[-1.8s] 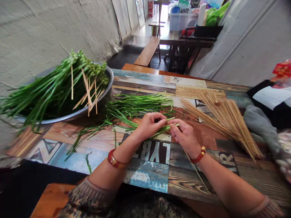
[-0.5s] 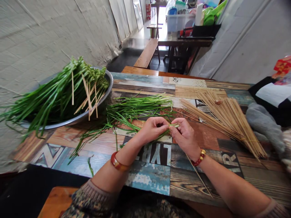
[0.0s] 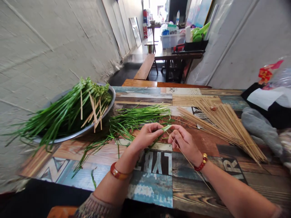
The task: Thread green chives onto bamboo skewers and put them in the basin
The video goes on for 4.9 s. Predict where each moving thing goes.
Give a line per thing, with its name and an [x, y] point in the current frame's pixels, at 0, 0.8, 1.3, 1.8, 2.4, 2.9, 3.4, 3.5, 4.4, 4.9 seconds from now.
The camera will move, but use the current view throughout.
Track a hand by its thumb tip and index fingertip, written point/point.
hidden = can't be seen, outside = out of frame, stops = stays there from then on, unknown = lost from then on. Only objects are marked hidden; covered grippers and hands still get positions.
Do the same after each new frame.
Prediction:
bamboo skewer: [187, 159] [186, 164] [190, 169] [194, 171] [193, 170] [193, 172] [191, 167] stops
bunch of green chives: [145, 138] [147, 139] [150, 151] [159, 152] [159, 152] [155, 154] [161, 148] [158, 147] [153, 145] [151, 146]
single green chive stalk: hidden hidden hidden [145, 114] [139, 121] [140, 129] [146, 134] [146, 135] [148, 137] [148, 137]
left hand: [166, 132]/[166, 135] [170, 132]/[166, 140] [167, 137]/[167, 126] [158, 111]/[159, 108] [153, 116]/[154, 115] [158, 115]/[158, 115] [166, 129]/[165, 132] [166, 130]/[165, 132] [165, 132]/[168, 134] [162, 133]/[164, 127]
right hand: [174, 131]/[169, 129] [168, 136]/[167, 143] [169, 134]/[168, 136] [169, 133]/[167, 136] [168, 133]/[166, 137] [168, 134]/[166, 137] [171, 133]/[168, 136] [170, 133]/[168, 135] [170, 135]/[167, 134] [174, 131]/[172, 125]

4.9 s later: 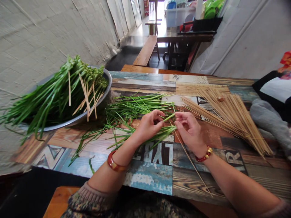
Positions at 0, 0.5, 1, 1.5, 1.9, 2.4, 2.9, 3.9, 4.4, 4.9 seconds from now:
bamboo skewer: [189, 157] [189, 157] [189, 157] [189, 157] [192, 150] [187, 150] [189, 152] [190, 153] stops
bunch of green chives: [155, 137] [155, 137] [155, 137] [155, 137] [155, 131] [155, 132] [155, 133] [154, 134] [152, 135] [152, 137]
left hand: [163, 124]/[165, 118] [169, 128]/[170, 121] [164, 123]/[167, 122] [162, 120]/[164, 120] [164, 120]/[164, 122] [168, 122]/[167, 124] [164, 120]/[167, 120] [166, 121]/[168, 123] [165, 122]/[167, 125] [167, 125]/[169, 128]
right hand: [176, 122]/[175, 116] [174, 124]/[171, 127] [188, 114]/[187, 116] [175, 131]/[183, 134] [174, 126]/[176, 131] [172, 123]/[172, 123] [173, 126]/[169, 123] [173, 127]/[168, 123] [173, 127]/[168, 124] [172, 128]/[172, 118]

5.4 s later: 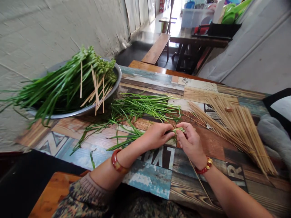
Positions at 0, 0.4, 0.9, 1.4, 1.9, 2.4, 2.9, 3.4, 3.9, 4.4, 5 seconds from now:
bunch of green chives: [152, 138] [154, 138] [155, 138] [157, 139] [158, 141] stops
single green chive stalk: hidden hidden [146, 117] [149, 128] [151, 130] [152, 130] [152, 130] stops
left hand: [175, 134]/[172, 137] [162, 116]/[164, 117] [162, 118]/[161, 120] [170, 123]/[171, 126] [171, 125]/[172, 128] [171, 125]/[172, 128] [171, 125]/[172, 128] [173, 127]/[173, 129] [174, 127]/[174, 130] [174, 127]/[174, 130] [175, 128]/[172, 133]
right hand: [177, 131]/[177, 128] [175, 131]/[174, 131] [174, 131]/[172, 127] [175, 131]/[172, 128] [176, 132]/[172, 127] [177, 132]/[172, 127] [177, 131]/[176, 122] [177, 132]/[173, 124] [176, 133]/[172, 125] [176, 134]/[171, 126] [176, 134]/[172, 127]

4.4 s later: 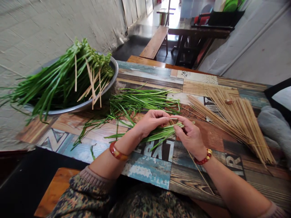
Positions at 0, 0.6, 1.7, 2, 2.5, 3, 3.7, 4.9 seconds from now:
bamboo skewer: [191, 157] [191, 156] [191, 156] [190, 156] [190, 156] [187, 147] [191, 153] [189, 158]
bunch of green chives: [157, 134] [157, 134] [158, 134] [158, 134] [156, 132] [151, 125] [152, 128] [154, 133]
left hand: [172, 119]/[172, 122] [173, 121]/[171, 125] [175, 122]/[171, 127] [175, 123]/[172, 127] [176, 124]/[170, 132] [174, 122]/[170, 126] [175, 123]/[168, 131] [157, 111]/[156, 114]
right hand: [174, 127]/[170, 119] [174, 127]/[171, 120] [174, 126]/[172, 121] [174, 126]/[173, 120] [175, 123]/[175, 122] [178, 122]/[174, 126] [173, 127]/[172, 136] [174, 125]/[172, 125]

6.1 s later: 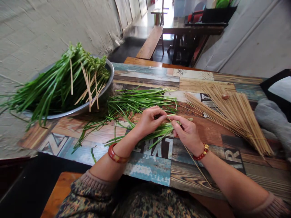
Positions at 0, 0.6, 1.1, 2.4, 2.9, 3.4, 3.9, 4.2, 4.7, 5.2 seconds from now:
single green chive stalk: [146, 121] [147, 121] [147, 121] [151, 127] hidden hidden hidden hidden hidden hidden
left hand: [166, 116]/[168, 119] [165, 116]/[167, 118] [165, 116]/[168, 119] [169, 122]/[173, 126] [163, 117]/[167, 116] [161, 114]/[162, 115] [167, 118]/[169, 118] [166, 116]/[166, 119] [166, 118]/[167, 120] [166, 118]/[168, 121]
right hand: [172, 123]/[167, 119] [172, 123]/[167, 119] [172, 122]/[167, 118] [173, 121]/[174, 118] [171, 123]/[171, 123] [170, 122]/[168, 121] stops

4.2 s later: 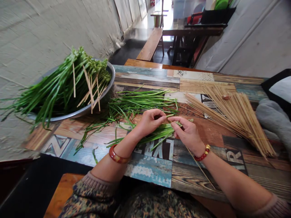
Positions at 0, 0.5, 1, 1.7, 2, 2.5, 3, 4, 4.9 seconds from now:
single green chive stalk: hidden hidden hidden hidden hidden hidden [146, 117] [148, 123] [149, 123]
left hand: [166, 118]/[167, 120] [167, 119]/[168, 121] [167, 119]/[169, 122] [166, 119]/[169, 122] [167, 120]/[170, 122] [160, 111]/[163, 110] [161, 115]/[160, 118] [164, 118]/[166, 120] [165, 118]/[167, 121]

